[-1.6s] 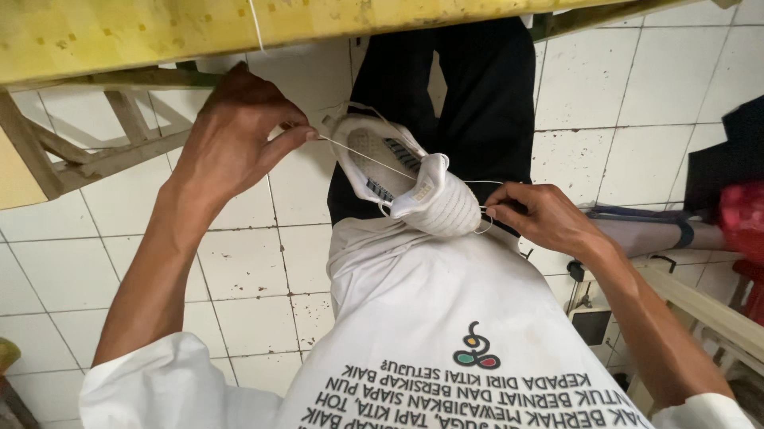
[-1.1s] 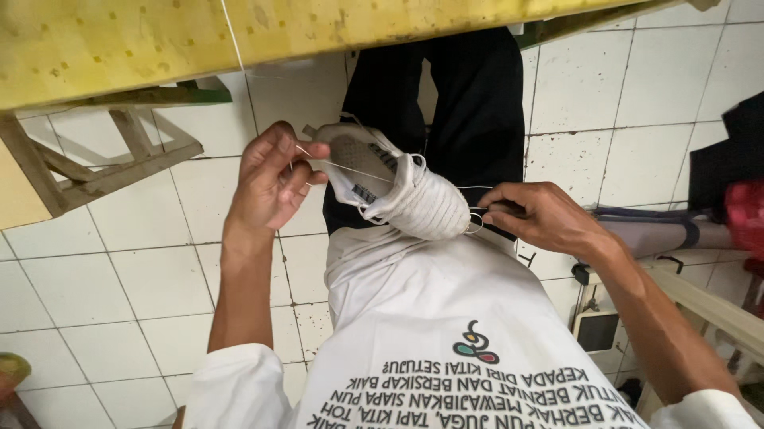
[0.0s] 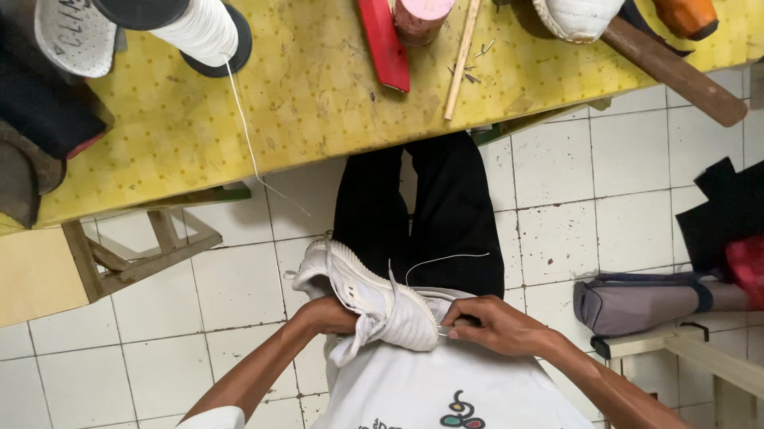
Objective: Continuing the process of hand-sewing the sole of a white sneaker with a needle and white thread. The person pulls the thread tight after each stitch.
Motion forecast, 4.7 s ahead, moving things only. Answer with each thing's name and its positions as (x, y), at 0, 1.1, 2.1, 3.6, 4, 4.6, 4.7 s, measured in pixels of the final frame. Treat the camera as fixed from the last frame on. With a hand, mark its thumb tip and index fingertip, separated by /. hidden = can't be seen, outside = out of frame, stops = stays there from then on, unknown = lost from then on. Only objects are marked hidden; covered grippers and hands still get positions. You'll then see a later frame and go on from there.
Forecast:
white knit sneaker: (372, 303) (370, 290) (368, 272) (376, 248) (379, 246) (391, 245) (392, 245)
wooden-handled stitching awl: (460, 327) (463, 313) (444, 308) (463, 290) (467, 288) stops
length of white thread: (439, 259) (438, 248) (441, 237) (279, 266) (446, 276) (454, 278) (456, 281)
left hand: (372, 333)/(364, 332) (387, 327)/(389, 298) (396, 299)/(379, 281) (354, 258)/(346, 245) (352, 245)/(357, 222) (363, 263)/(368, 248) (366, 261)/(368, 246)
right hand: (452, 340)/(446, 338) (452, 325)/(447, 325) (446, 321)/(446, 321) (440, 302)/(441, 293) (445, 299)/(450, 287) (456, 299)/(459, 278) (456, 300)/(459, 277)

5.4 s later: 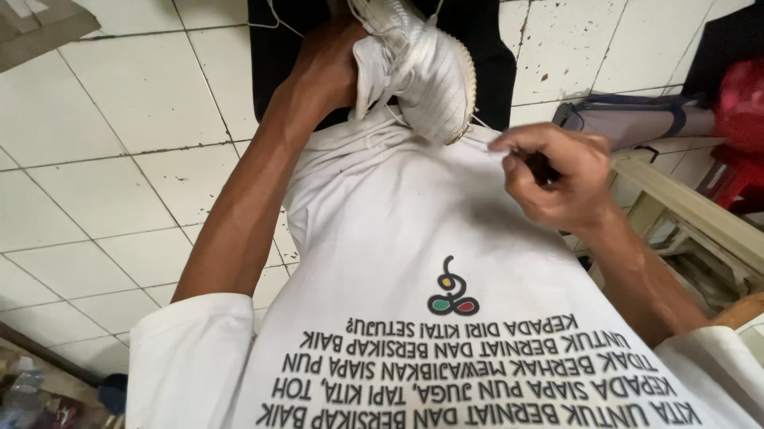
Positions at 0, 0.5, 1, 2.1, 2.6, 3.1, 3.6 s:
white knit sneaker: (412, 62) (398, 56) (399, 49) (381, 71) (374, 59) (395, 47) (372, 60)
wooden-handled stitching awl: (537, 164) (548, 160) (560, 134) (529, 151) (487, 120) (597, 76) (631, 71)
length of white thread: (485, 126) (504, 118) (495, 101) (471, 130) (455, 123) (487, 88) (467, 131)
left hand: (386, 76)/(384, 56) (324, 15)/(325, 26) (259, 4)/(268, 1) (320, 84)/(320, 86) (299, 74)/(303, 75) (266, 3)/(226, 43) outside/(236, 14)
right hand: (521, 165)/(502, 161) (524, 159)/(526, 113) (531, 124)/(535, 114) (513, 153)/(487, 161) (449, 149)/(455, 129) (568, 45)/(577, 64) (597, 74)/(616, 50)

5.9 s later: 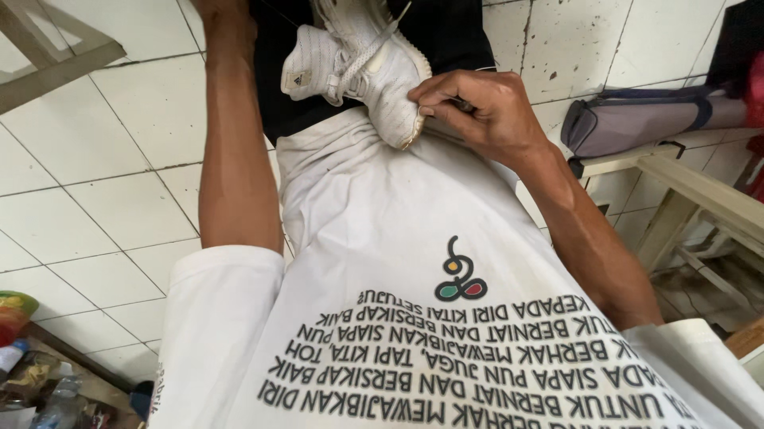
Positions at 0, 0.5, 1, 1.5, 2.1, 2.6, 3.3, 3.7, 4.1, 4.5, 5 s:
white knit sneaker: (372, 66) (418, 74) (385, 73) (386, 62) (391, 57) (393, 52) (391, 51) (386, 48) (379, 39) (363, 37) (357, 16)
wooden-handled stitching awl: (460, 107) (511, 124) (486, 134) (524, 132) (475, 133) (478, 131) (488, 126) (475, 120) (460, 119) (428, 110) (442, 108)
left hand: outside (232, 22)/(236, 8) (422, 135)/(391, 123) (405, 111)/(373, 90) (409, 104)/(393, 81) (412, 102)/(391, 78) (412, 101)/(390, 79) (411, 89)/(398, 88) (405, 82)/(387, 84) (394, 83)/(377, 78) (411, 77)/(368, 46)
right hand: (427, 112)/(429, 111) (474, 119)/(474, 120) (451, 139)/(457, 137) (500, 127)/(510, 107) (463, 145)/(447, 120) (466, 143)/(444, 120) (465, 140)/(456, 122) (470, 127)/(453, 123) (456, 120)/(443, 118) (430, 119)/(425, 113) (431, 108)/(429, 106)

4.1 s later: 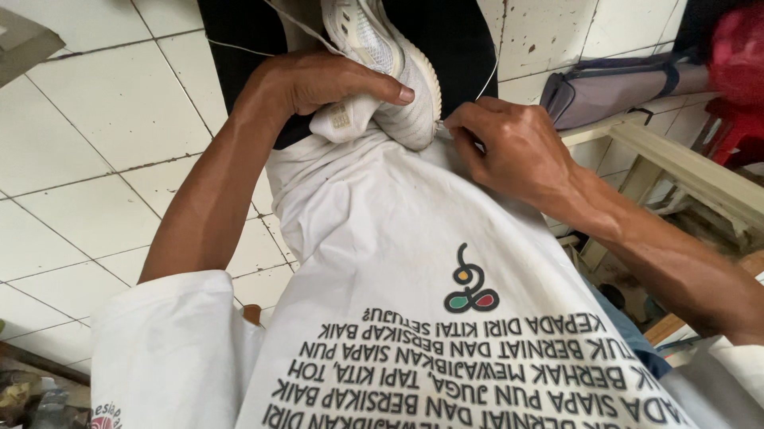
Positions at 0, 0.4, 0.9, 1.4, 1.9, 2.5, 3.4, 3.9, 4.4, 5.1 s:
white knit sneaker: (384, 62) (369, 61) (362, 41) (427, 66) (414, 48) (423, 82) (415, 63) (418, 66) (410, 123) (420, 144)
wooden-handled stitching awl: (468, 138) (436, 130) (449, 128) (511, 150) (508, 129) (515, 153) (515, 153) (515, 153) (502, 165) (487, 177)
length of white thread: (488, 79) (488, 79) (488, 79) (379, 43) (379, 60) (494, 134) (387, 18) (487, 115) (509, 115) (504, 146)
left hand: (410, 106)/(395, 103) (399, 107)/(384, 98) (416, 101)/(375, 67) (341, 32)/(356, 15) (362, 63)/(350, 72) (390, 81)/(376, 90) outside/(381, 9) (406, 62)/(398, 64) (395, 141)/(397, 144) (425, 173)/(431, 174)
right hand: (466, 136)/(452, 135) (439, 137)/(433, 131) (440, 126)/(438, 124) (492, 157)/(488, 149) (487, 139)/(485, 119) (406, 49)/(408, 7) (446, 38)/(460, 65) (490, 40)/(493, 78) (497, 194)/(502, 165) (484, 195)/(488, 180)

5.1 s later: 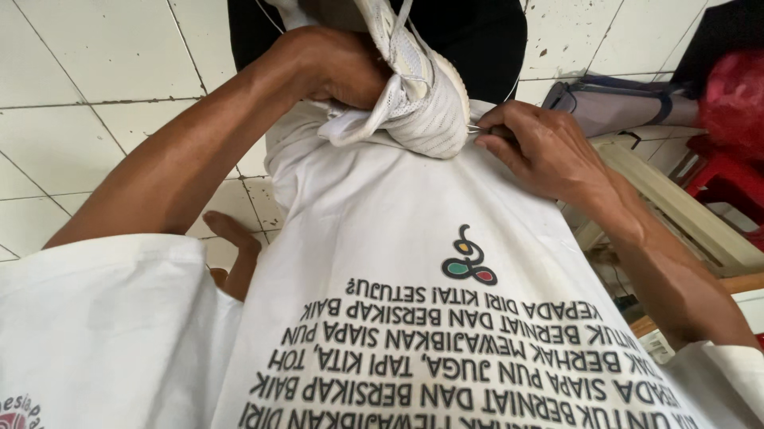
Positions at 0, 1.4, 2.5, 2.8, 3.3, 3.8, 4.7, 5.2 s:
white knit sneaker: (412, 83) (400, 78) (406, 89) (418, 77) (391, 24) (398, 42) (400, 49) (400, 41)
wooden-handled stitching awl: (492, 131) (484, 128) (472, 130) (478, 128) (495, 87) (489, 117) stops
length of white thread: (512, 91) (501, 88) (499, 99) (490, 90) (510, 32) (501, 65) (501, 69) (461, 111)
left hand: (416, 121)/(421, 121) (379, 117)/(381, 113) (394, 121)/(398, 109) (392, 98)/(387, 99) (342, 19)/(324, 32) (358, 40)/(340, 33) (366, 36)/(352, 33) (367, 35)/(358, 32)
right hand: (481, 149)/(486, 131) (467, 144)/(471, 132) (468, 141)/(472, 135) (460, 141)/(469, 123) (458, 98)/(476, 85) (457, 122)/(466, 109) (475, 123)/(471, 110) (476, 131)/(472, 118)

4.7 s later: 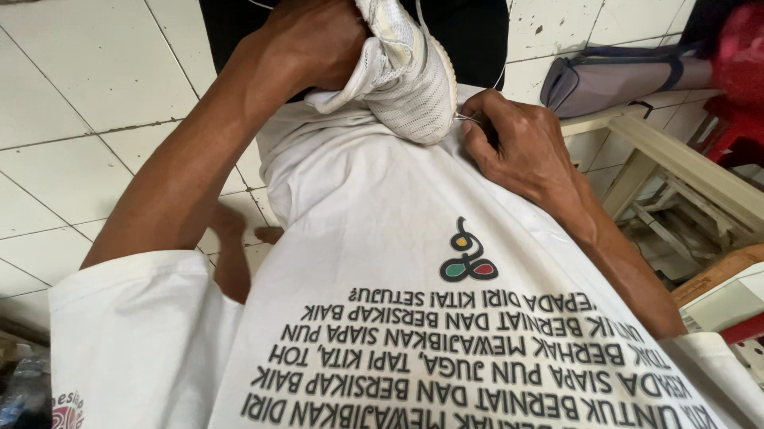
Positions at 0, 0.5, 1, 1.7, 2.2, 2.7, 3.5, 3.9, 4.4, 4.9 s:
white knit sneaker: (401, 69) (402, 62) (411, 59) (405, 66) (411, 62) (409, 62) (418, 69) (410, 56) (418, 54) (405, 50)
wooden-handled stitching awl: (477, 123) (479, 126) (490, 131) (544, 105) (564, 111) (563, 107) (605, 115) (737, 74) (539, 120) (536, 136)
length of white thread: (497, 81) (461, 122) (471, 113) (497, 92) (497, 88) (495, 87) (524, 97) (497, 97) (485, 115) (479, 128)
left hand: (370, 60)/(357, 59) (371, 59)/(362, 57) (385, 50)/(373, 45) (348, 41)/(341, 56) (341, 13)/(339, 23) (348, 14)/(344, 31) (358, 15)/(357, 34) outside/(315, 11) outside/(353, 18) (328, 59)/(320, 64)
right hand: (474, 133)/(470, 121) (475, 140)/(471, 128) (482, 133)/(473, 96) (541, 118)/(531, 66) (538, 117)/(543, 111) (542, 110)/(552, 102) (579, 126)/(592, 110) (726, 71)/(717, 75) (511, 125)/(504, 114) (504, 143)/(492, 135)

